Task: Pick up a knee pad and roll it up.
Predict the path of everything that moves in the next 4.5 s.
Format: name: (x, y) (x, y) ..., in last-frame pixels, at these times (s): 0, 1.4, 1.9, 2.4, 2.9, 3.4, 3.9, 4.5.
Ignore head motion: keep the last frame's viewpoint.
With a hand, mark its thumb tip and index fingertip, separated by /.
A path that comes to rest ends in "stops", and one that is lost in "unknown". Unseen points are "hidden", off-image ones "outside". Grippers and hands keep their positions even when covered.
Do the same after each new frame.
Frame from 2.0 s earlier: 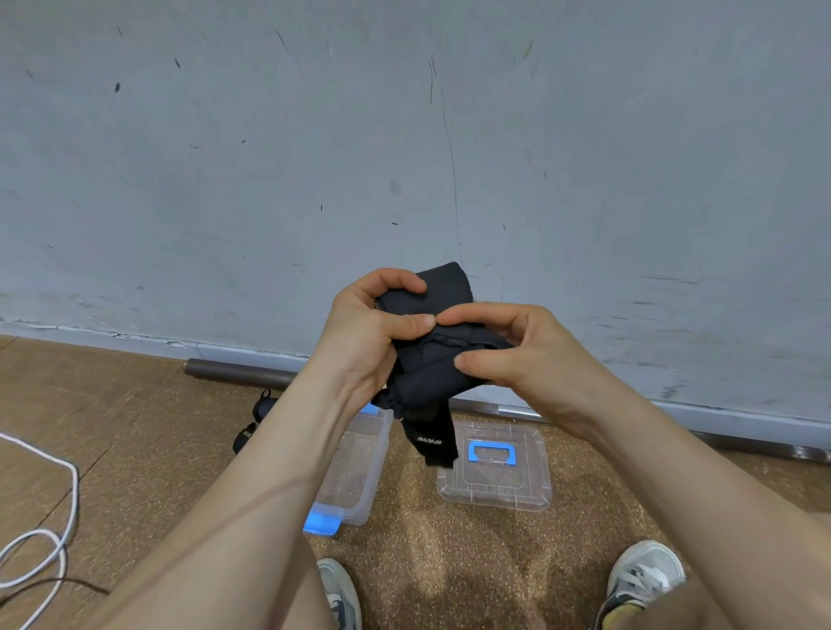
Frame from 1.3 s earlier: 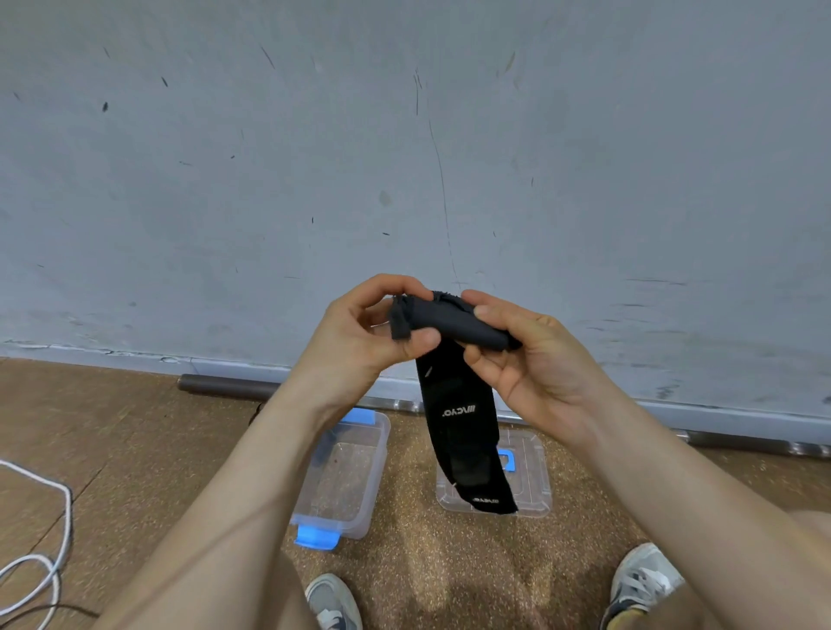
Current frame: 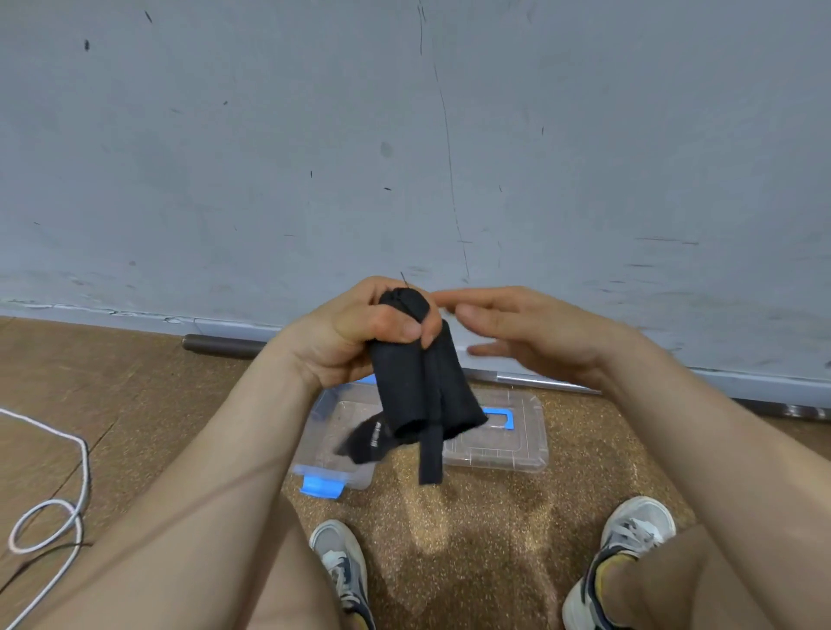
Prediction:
black knee pad wrap with white logo: (418, 377) (447, 314) (451, 340) (436, 344) (450, 324) (446, 317) (443, 304) (444, 331)
left hand: (423, 341)/(430, 347) (432, 262)/(434, 238) (448, 278)/(451, 257) (438, 300)/(453, 282) (460, 338)/(442, 282) (433, 305)/(431, 311) (427, 275)/(422, 292) (436, 279)/(421, 295)
right hand: (439, 335)/(421, 329) (448, 277)/(440, 314) (442, 295)/(438, 313) (458, 300)/(441, 307) (466, 290)/(453, 304) (472, 281)/(474, 256) (476, 263)/(458, 268) (461, 292)/(440, 290)

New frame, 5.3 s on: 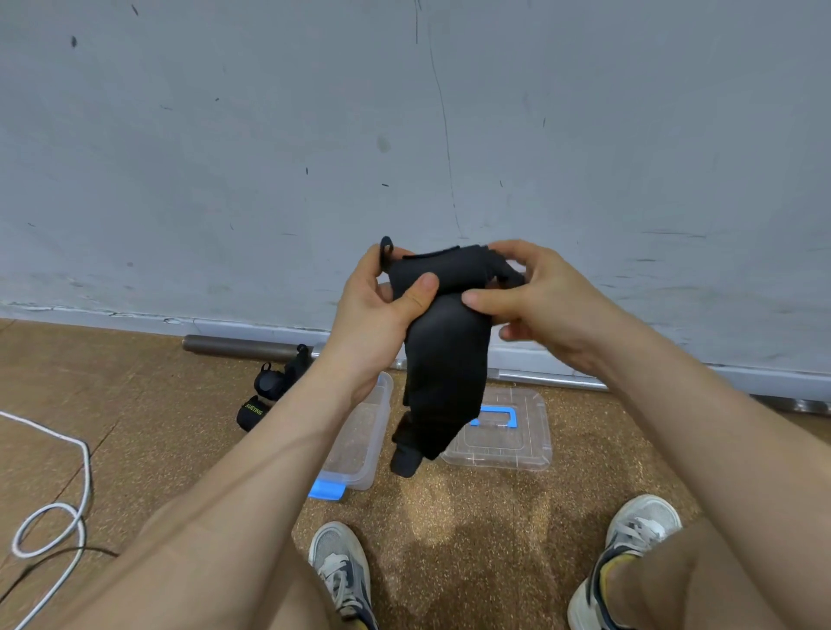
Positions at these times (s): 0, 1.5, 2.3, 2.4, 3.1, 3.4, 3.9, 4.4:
black knee pad wrap with white logo: (447, 318) (450, 301) (467, 316) (465, 317) (455, 304) (449, 327) (472, 291) (458, 307)
left hand: (431, 276)/(418, 264) (425, 260)/(412, 245) (457, 275)/(439, 273) (447, 279)/(442, 273) (459, 313)/(432, 259) (451, 345)/(473, 287) (461, 293)/(433, 297) (449, 284)/(444, 287)
right hand: (463, 297)/(462, 258) (457, 255)/(432, 289) (464, 261)/(446, 287) (461, 266)/(444, 287) (462, 296)/(455, 265) (464, 351)/(466, 297) (480, 315)/(477, 273) (468, 306)/(468, 275)

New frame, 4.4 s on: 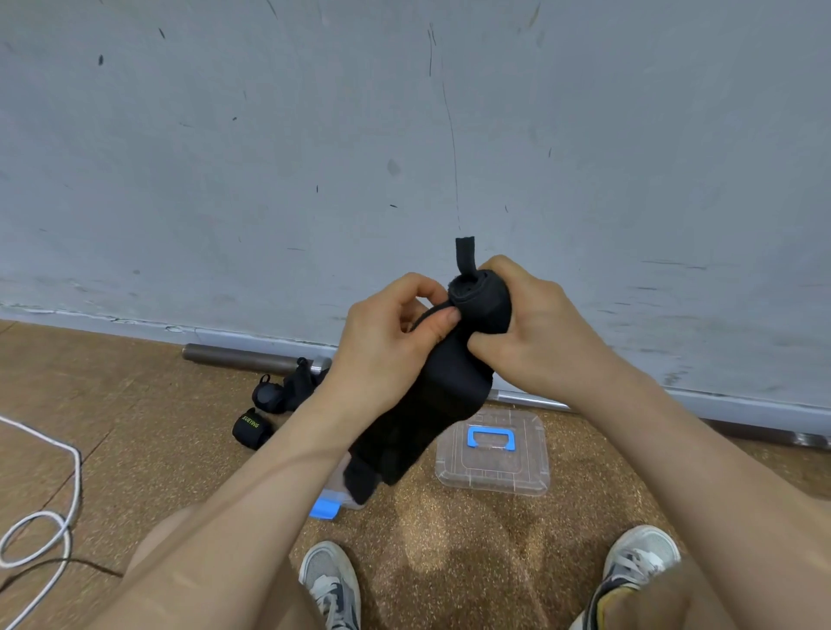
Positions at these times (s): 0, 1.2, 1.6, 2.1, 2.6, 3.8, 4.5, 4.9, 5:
black knee pad wrap with white logo: (465, 331) (472, 361) (480, 359) (505, 310) (507, 284) (476, 339) (480, 327) (473, 355) (471, 359)
left hand: (457, 309)/(451, 311) (494, 326)/(478, 310) (489, 344)/(480, 301) (491, 355)/(467, 350) (495, 356)/(498, 340) (510, 345)/(484, 311) (486, 318)/(476, 286) (475, 369)/(477, 316) (474, 379)/(466, 329)
right hand: (474, 331)/(475, 300) (490, 357)/(487, 321) (483, 385)/(482, 365) (494, 318)/(502, 293) (497, 292)/(524, 253) (479, 344)/(477, 304) (472, 343)/(477, 297) (484, 374)/(480, 343) (482, 363)/(481, 334)

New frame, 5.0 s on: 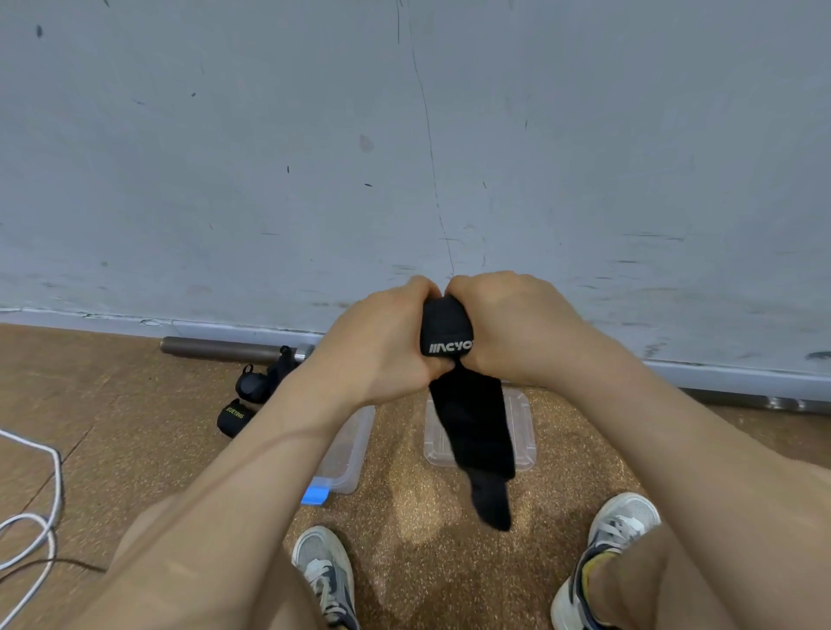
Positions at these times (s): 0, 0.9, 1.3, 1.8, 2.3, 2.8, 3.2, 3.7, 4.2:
black knee pad wrap with white logo: (448, 338) (446, 353) (458, 337) (455, 343) (446, 332) (448, 327) (451, 324) (447, 316) (465, 292)
left hand: (451, 357)/(442, 307) (451, 382)/(433, 337) (454, 352)/(446, 308) (427, 359)/(442, 325) (472, 337)/(456, 307) (455, 301)/(449, 288) (453, 310)/(445, 281) (442, 286)/(436, 250) (430, 339)/(484, 284)
right hand: (460, 341)/(457, 312) (456, 378)/(451, 332) (462, 372)/(453, 336) (471, 389)/(455, 357) (461, 371)/(462, 352) (467, 351)/(456, 316) (452, 347)/(449, 319) (446, 309)/(446, 303) (474, 277)/(476, 277)

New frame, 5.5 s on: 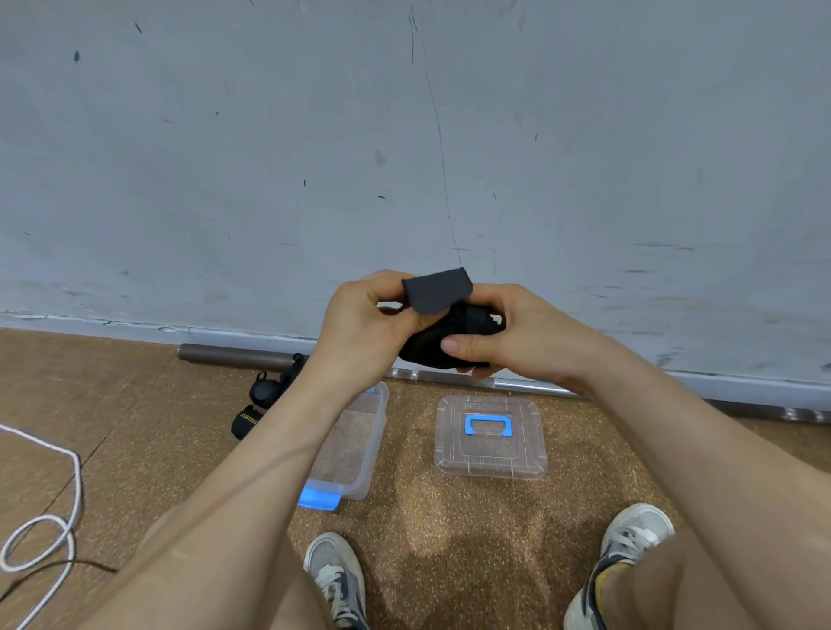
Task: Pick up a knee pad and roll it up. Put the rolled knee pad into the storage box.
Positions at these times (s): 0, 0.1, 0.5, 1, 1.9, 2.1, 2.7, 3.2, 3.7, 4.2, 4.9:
black knee pad wrap with white logo: (445, 327) (443, 324) (430, 313) (418, 317) (435, 339) (434, 343) (314, 348) (252, 352) (297, 349) (312, 369) (340, 401)
left hand: (440, 298)/(443, 286) (435, 289)/(441, 283) (415, 280)/(430, 284) (413, 310)/(400, 276) (431, 275)/(427, 302) (415, 271)/(403, 307) (302, 311)/(322, 301) (253, 411)/(255, 334) (287, 340)/(287, 345) (303, 354)/(303, 353) (312, 448)/(307, 446)
right hand: (441, 344)/(422, 305) (439, 344)/(424, 290) (434, 357)/(429, 253) (413, 333)/(412, 296) (423, 321)/(418, 317) (416, 314)/(407, 323) (312, 327)/(332, 318) (270, 330)/(270, 334) (309, 336)/(316, 344) (315, 355)/(315, 362) (355, 406)/(341, 383)

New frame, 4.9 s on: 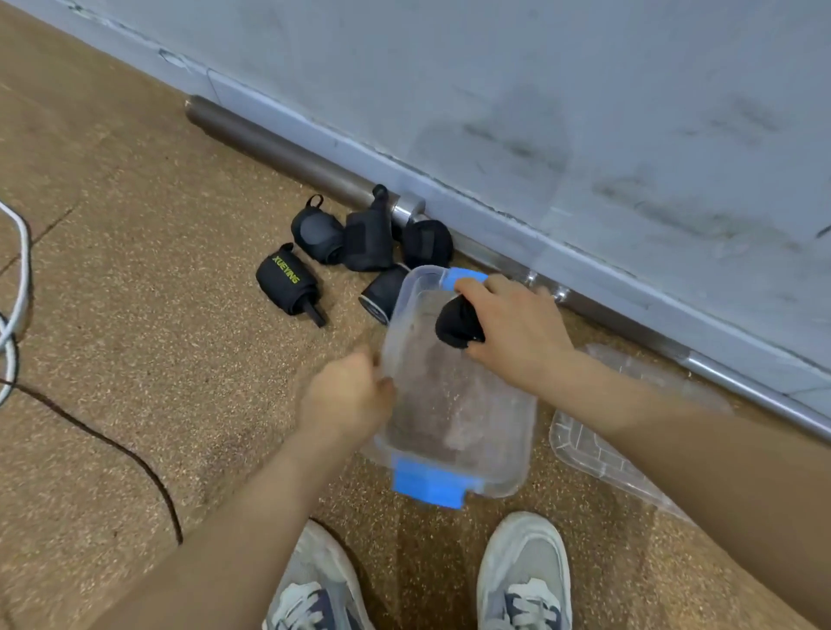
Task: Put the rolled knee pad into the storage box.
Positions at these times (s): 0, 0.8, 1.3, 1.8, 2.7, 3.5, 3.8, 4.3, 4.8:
black knee pad wrap with white logo: (461, 322) (466, 349) (467, 349) (491, 358) (467, 339) (462, 345) stops
clear storage box with blue latches: (457, 387) (524, 397) stops
rolled black knee pad with white edging: (384, 295) (384, 295) (392, 290) (577, 303) (502, 327) stops
rolled black knee pad with yellow lettering: (287, 281) (287, 281) (287, 281) (287, 281) (287, 281) (287, 281) (268, 282) (236, 323) (396, 283)
rolled plain black knee pad: (367, 239) (367, 239) (367, 239) (367, 239) (367, 239) (367, 239) (365, 245) (360, 279) (547, 241)
left hand: (386, 378)/(376, 367) (417, 375)/(420, 378) (392, 306)/(365, 288) (514, 354)/(508, 347) (487, 371)/(488, 360) (312, 317)/(320, 278) (288, 320)/(304, 266) (264, 333)/(257, 303) (368, 229)/(375, 259)
right hand: (476, 334)/(462, 283) (460, 363)/(475, 309) (509, 322)/(520, 298) (562, 311)/(566, 273) (510, 338)/(500, 321) (393, 265)/(378, 231) (393, 273)/(358, 209) (369, 303)/(344, 250) (533, 217)/(534, 210)

